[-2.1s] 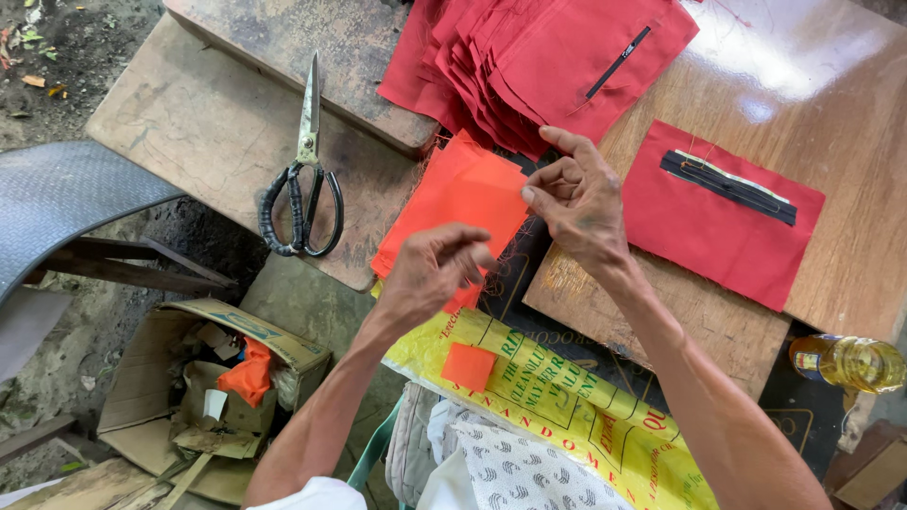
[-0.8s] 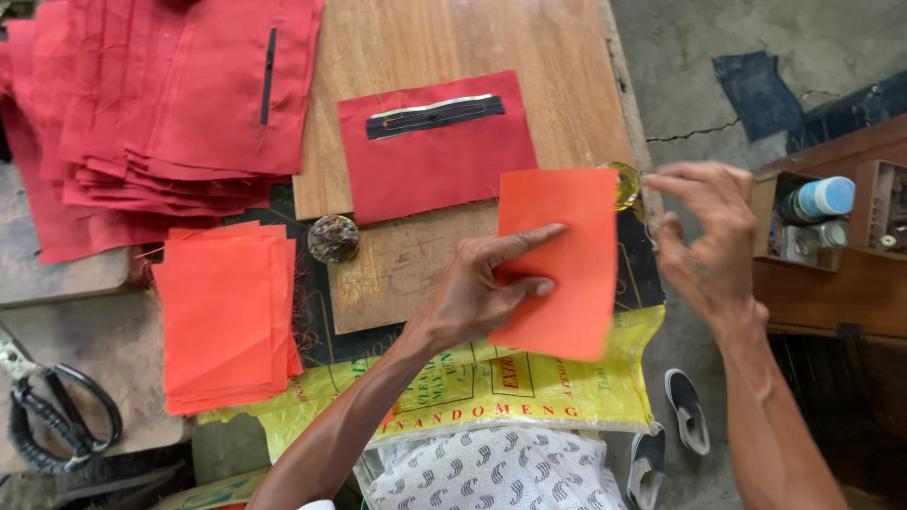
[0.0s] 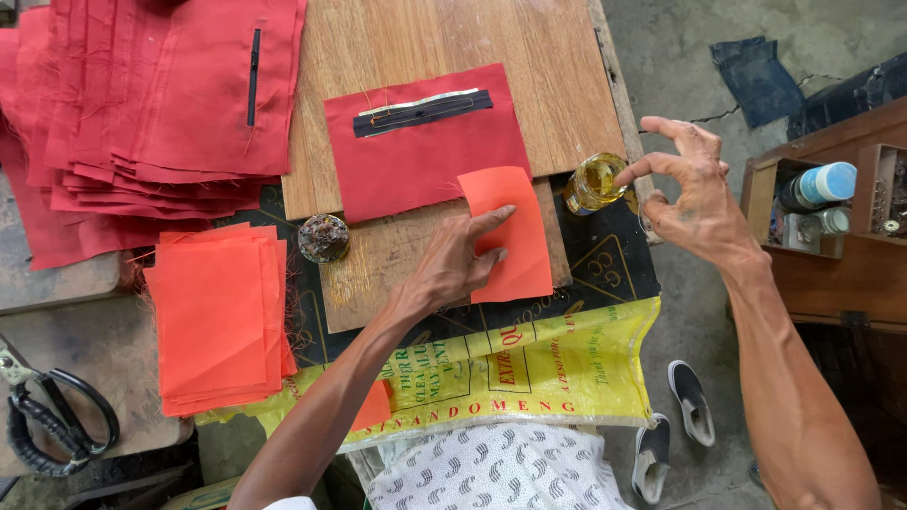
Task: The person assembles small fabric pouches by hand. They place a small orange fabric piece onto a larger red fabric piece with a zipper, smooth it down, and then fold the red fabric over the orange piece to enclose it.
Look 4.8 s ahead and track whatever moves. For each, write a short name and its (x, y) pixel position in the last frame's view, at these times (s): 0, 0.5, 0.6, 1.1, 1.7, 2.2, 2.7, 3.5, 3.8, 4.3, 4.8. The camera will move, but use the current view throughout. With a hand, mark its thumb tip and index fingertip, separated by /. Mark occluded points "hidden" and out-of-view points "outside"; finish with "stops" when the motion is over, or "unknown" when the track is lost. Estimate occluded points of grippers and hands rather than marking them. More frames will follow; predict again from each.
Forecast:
left hand: (498, 256)/(508, 203) (490, 250)/(498, 196) (491, 252)/(498, 195) (496, 258)/(505, 200) (490, 259)/(502, 202) (482, 250)/(496, 200) stops
right hand: (659, 208)/(625, 189) (685, 206)/(650, 193) (668, 242)/(654, 212) (559, 359)/(551, 284) (543, 359)/(526, 287) (517, 360)/(485, 296) (663, 216)/(621, 184) (659, 215)/(625, 182) (658, 223)/(627, 189) (587, 338)/(551, 283) (558, 365)/(550, 282)

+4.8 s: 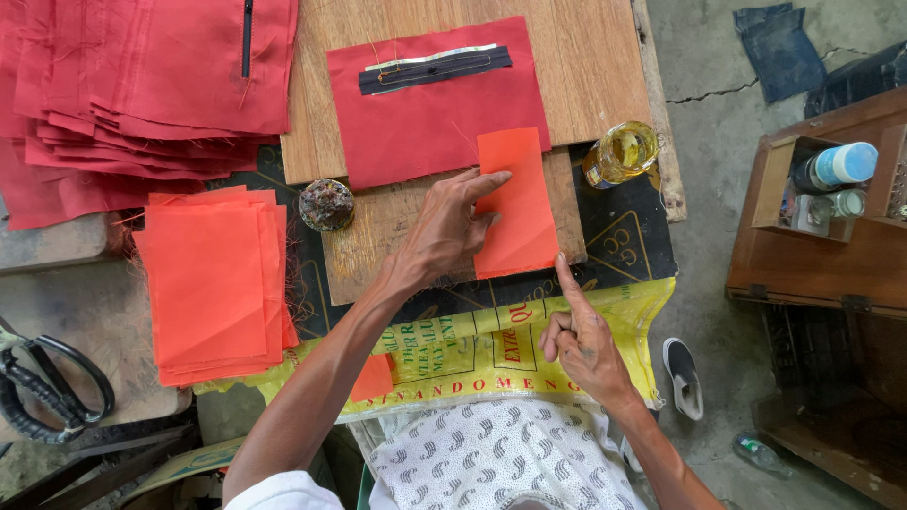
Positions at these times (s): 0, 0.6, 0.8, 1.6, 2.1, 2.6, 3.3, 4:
orange rectangular fabric piece: (516, 203) (516, 202) (515, 203) (517, 202) (516, 202) (522, 212) (589, 214) (478, 226)
left hand: (488, 219)/(509, 171) (486, 220)/(506, 173) (485, 215)/(510, 168) (486, 219)/(508, 171) (496, 156)/(521, 147) (500, 168)/(524, 175) (570, 251)/(613, 190) (442, 244)/(432, 201)
right hand: (568, 344)/(563, 258) (527, 346)/(499, 269) (534, 341)/(497, 273) (518, 338)/(487, 272) (595, 320)/(568, 252) (680, 180)/(635, 154) (688, 169)/(657, 141) (778, 180)/(768, 170)

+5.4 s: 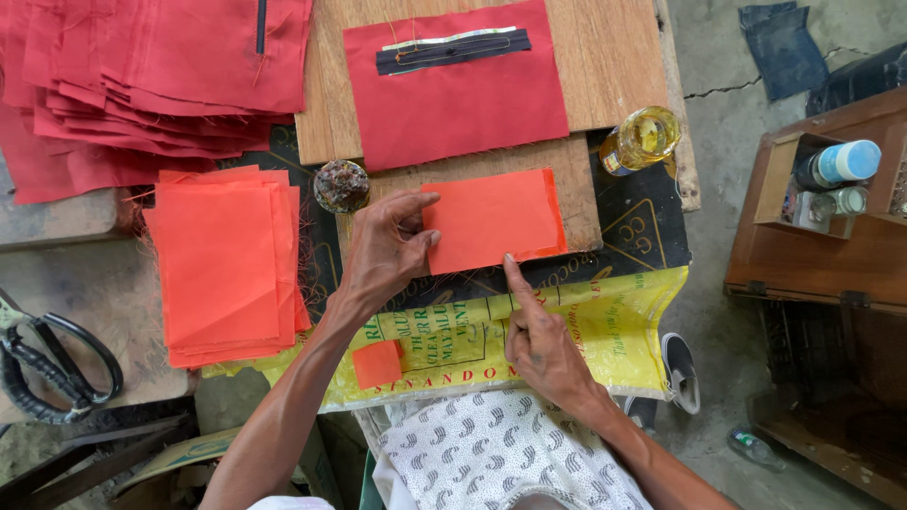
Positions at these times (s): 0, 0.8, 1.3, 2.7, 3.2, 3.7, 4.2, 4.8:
orange rectangular fabric piece: (493, 221) (490, 223) (495, 222) (511, 235) (643, 229) (542, 193) (534, 189) (535, 188)
left hand: (435, 236)/(435, 193) (430, 222)/(427, 182) (465, 209)/(465, 159) (495, 230)/(541, 217) (598, 285)/(656, 208) (529, 207)/(531, 141) (519, 206)/(515, 140) (517, 204)/(517, 137)
right hand: (523, 337)/(516, 255) (488, 334)/(436, 274) (622, 269)/(596, 252) (660, 171)/(663, 155) (831, 191)/(787, 174) (632, 286)/(622, 249) (568, 324)/(581, 246) (555, 334)/(559, 249)

